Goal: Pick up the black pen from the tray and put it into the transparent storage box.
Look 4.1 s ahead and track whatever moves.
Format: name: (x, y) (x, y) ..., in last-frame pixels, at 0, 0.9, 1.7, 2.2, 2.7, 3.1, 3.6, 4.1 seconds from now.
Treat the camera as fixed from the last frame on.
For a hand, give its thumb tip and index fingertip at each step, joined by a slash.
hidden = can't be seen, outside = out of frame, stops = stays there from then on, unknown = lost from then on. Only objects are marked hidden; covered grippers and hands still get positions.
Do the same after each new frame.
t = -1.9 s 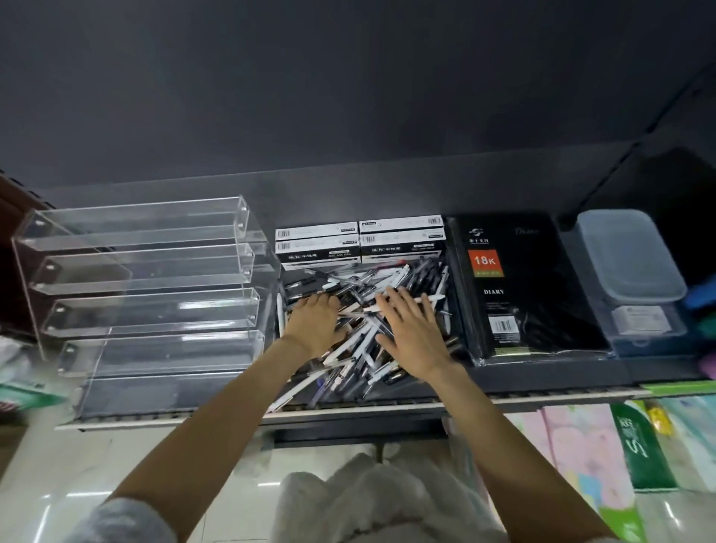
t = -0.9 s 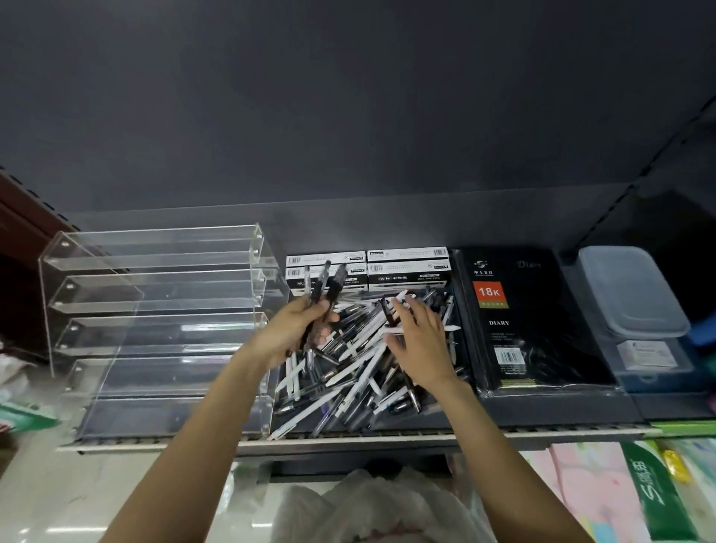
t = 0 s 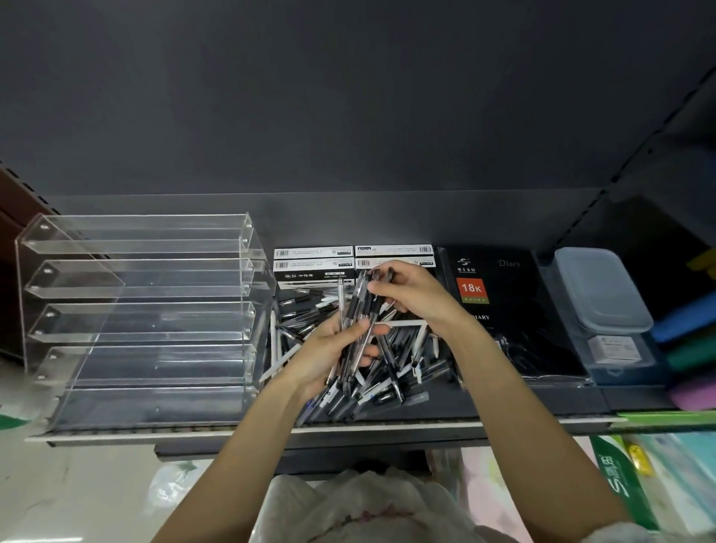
bunch of black pens: (356, 325) (316, 317) (319, 289) (341, 297) (359, 317) (362, 328) (280, 358) (63, 352)
left hand: (370, 320)/(376, 309) (328, 311)/(335, 301) (331, 283)/(340, 271) (349, 308)/(365, 304) (366, 325)/(379, 335) (381, 352)/(403, 348) (301, 356)/(321, 350) (82, 337)/(112, 323)
right hand: (366, 284)/(365, 279) (398, 289)/(400, 282) (357, 343)/(368, 340) (409, 288)/(400, 270) (343, 295)/(342, 289) (345, 304)/(334, 312) (243, 344)/(240, 337) (88, 339)/(91, 328)

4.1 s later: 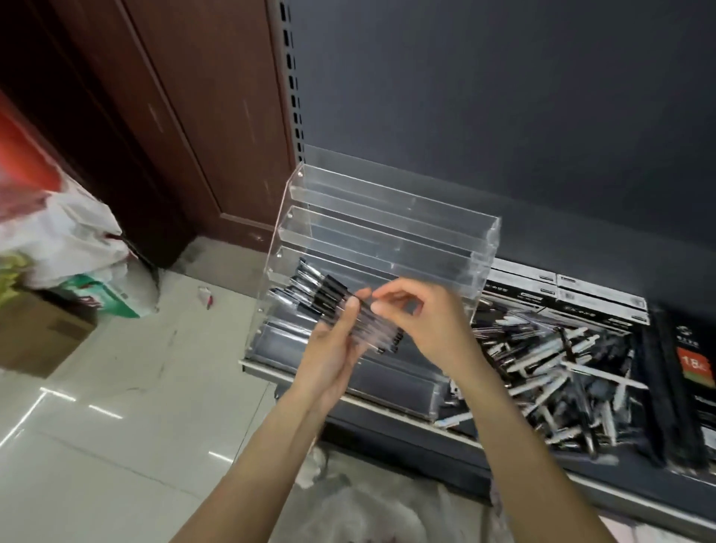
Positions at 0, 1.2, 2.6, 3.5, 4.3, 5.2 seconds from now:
bunch of black pens: (338, 308) (280, 264) (297, 264) (299, 258) (301, 241) (285, 261)
left hand: (353, 298)/(373, 292) (275, 236)/(294, 228) (295, 231)/(314, 228) (302, 228)/(317, 224) (298, 199)/(330, 194) (299, 234)/(308, 237)
right hand: (372, 306)/(371, 295) (370, 197)/(351, 203) (355, 202)/(351, 201) (365, 198)/(362, 195) (314, 247)/(310, 239) (351, 186)/(352, 185)

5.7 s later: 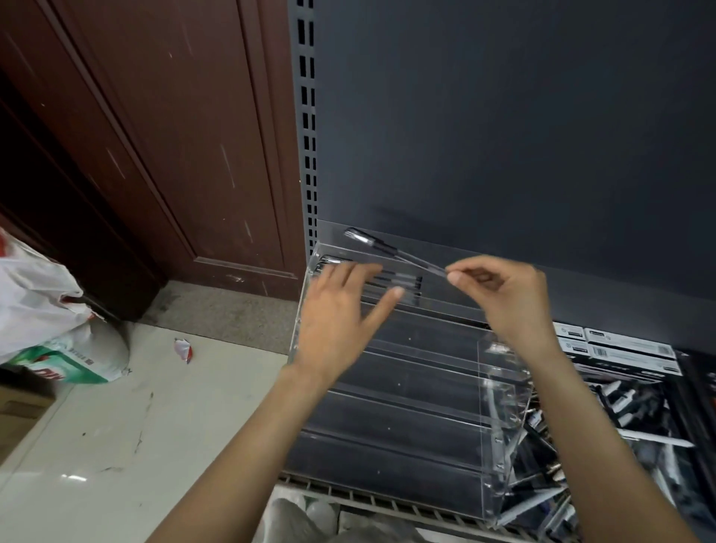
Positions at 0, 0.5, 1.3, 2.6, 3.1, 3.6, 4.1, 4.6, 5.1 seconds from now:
left hand: (400, 286)/(380, 272) (330, 274)/(318, 277) (332, 269)/(326, 258) (669, 493)/(617, 443) (648, 459)/(622, 404) (644, 452)/(628, 416) (625, 432)/(623, 401) (661, 442)/(629, 394) (655, 452)/(632, 436)
right hand: (447, 275)/(446, 270) (418, 269)/(414, 270) (410, 273)/(411, 273) (693, 528)/(688, 492) (678, 506)/(671, 465) (679, 502)/(673, 462) (680, 502)/(673, 462) (686, 500)/(683, 460) outside

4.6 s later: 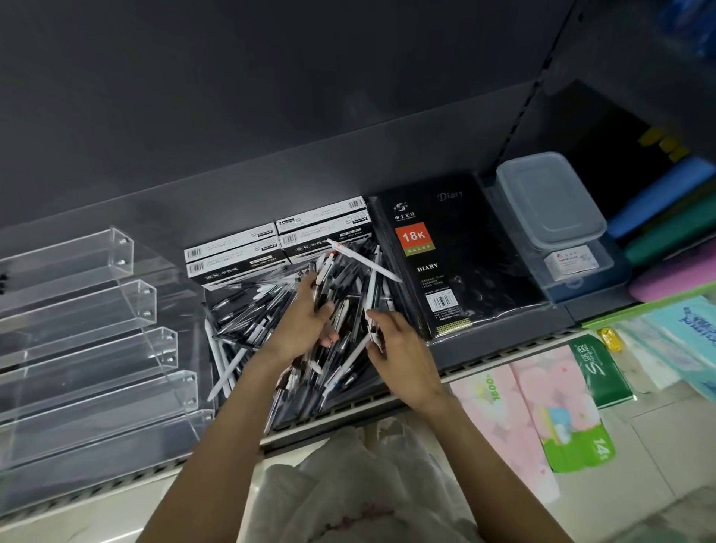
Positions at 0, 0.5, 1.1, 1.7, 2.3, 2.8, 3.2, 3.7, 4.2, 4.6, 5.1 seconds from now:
bunch of black pens: (313, 313) (287, 324) (315, 336) (312, 344) (262, 320) (255, 296) (302, 313) (303, 332) (167, 376) outside outside
left hand: (334, 300)/(314, 268) (295, 321)/(298, 312) (319, 335)/(323, 307) (324, 337)/(338, 319) (264, 304)/(274, 286) (262, 301)/(268, 287) (310, 319)/(323, 313) (308, 325)/(317, 309) (182, 365)/(190, 342) outside outside
right hand: (370, 338)/(367, 304) (368, 307)/(368, 278) (330, 285)/(333, 229) (313, 283)/(307, 246) (294, 343)/(310, 323) (336, 320)/(329, 307) (341, 301)/(329, 295) (288, 294)/(283, 269) (191, 374)/(196, 339) outside outside

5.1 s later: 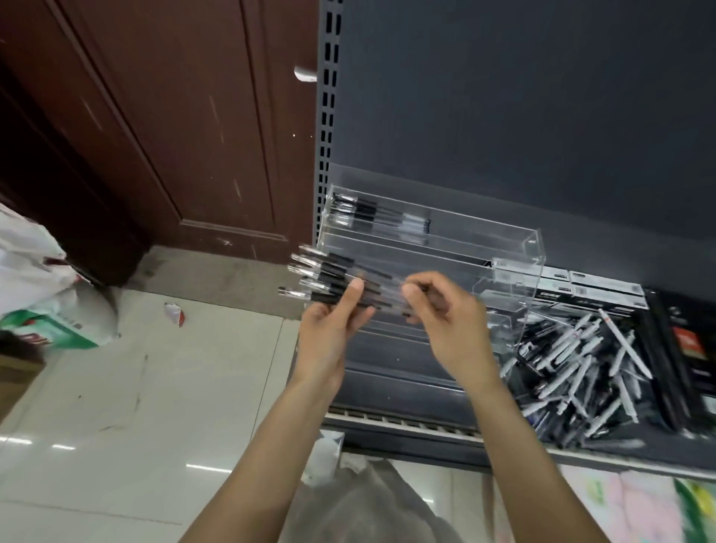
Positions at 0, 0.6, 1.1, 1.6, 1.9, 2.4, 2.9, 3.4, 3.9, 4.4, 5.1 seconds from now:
bunch of black pens: (345, 284) (334, 253) (359, 244) (362, 256) (362, 259) (367, 252) (365, 250) (354, 252) (364, 250) (372, 261) (321, 310)
left hand: (359, 282)/(369, 286) (347, 256)/(353, 251) (366, 249)/(373, 246) (364, 254)/(372, 251) (363, 256)/(369, 254) (371, 250)/(378, 250) (367, 244)/(374, 240) (357, 247)/(364, 243) (366, 246)/(372, 242) (372, 252)/(383, 249) (320, 297)/(337, 288)
right hand: (405, 285)/(400, 287) (417, 215)/(418, 209) (402, 240)/(402, 236) (429, 217)/(424, 214) (406, 217)/(411, 218) (389, 249)/(389, 246) (423, 217)/(417, 209) (411, 223)/(403, 219) (401, 225)/(397, 228) (399, 284)/(392, 271) (389, 266)/(374, 270)

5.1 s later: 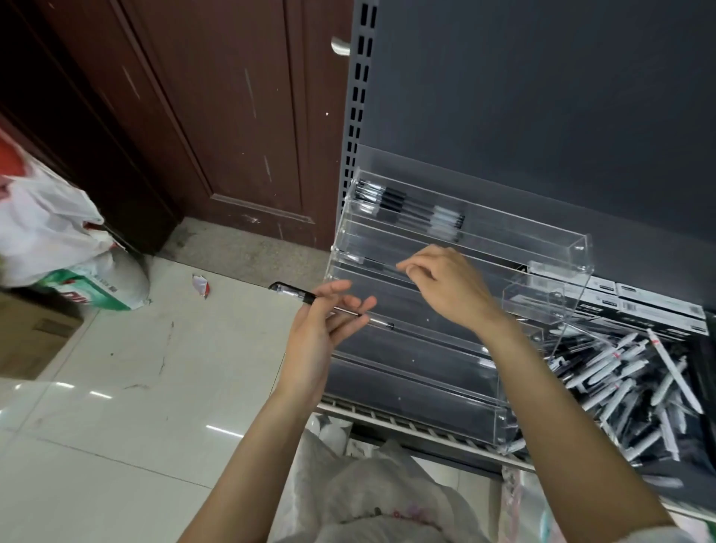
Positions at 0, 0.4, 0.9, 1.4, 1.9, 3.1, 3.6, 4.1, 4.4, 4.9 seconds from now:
bunch of black pens: (332, 306) (343, 293) (452, 254) (446, 256) (403, 266) (410, 272) (408, 271) hidden hidden hidden
black pen: (380, 266) (412, 262) (412, 262) (412, 262) (412, 262) hidden hidden hidden hidden hidden
left hand: (334, 289)/(353, 282) (344, 277)/(370, 272) (397, 267)/(382, 256) (391, 268)/(380, 261) (373, 269)/(378, 257) (379, 280)/(381, 258) (485, 314)/(482, 295) (614, 422)/(597, 383) (644, 420)/(618, 377) (652, 475)/(655, 429)
right hand: (412, 262)/(396, 265) (401, 297)/(394, 280) (493, 275)/(490, 269) (482, 267)/(477, 262) (431, 261)/(416, 263) (450, 279)/(440, 269) (537, 331)/(527, 305) (647, 481)/(663, 446) (649, 458)/(664, 419) (688, 482)/(682, 450)

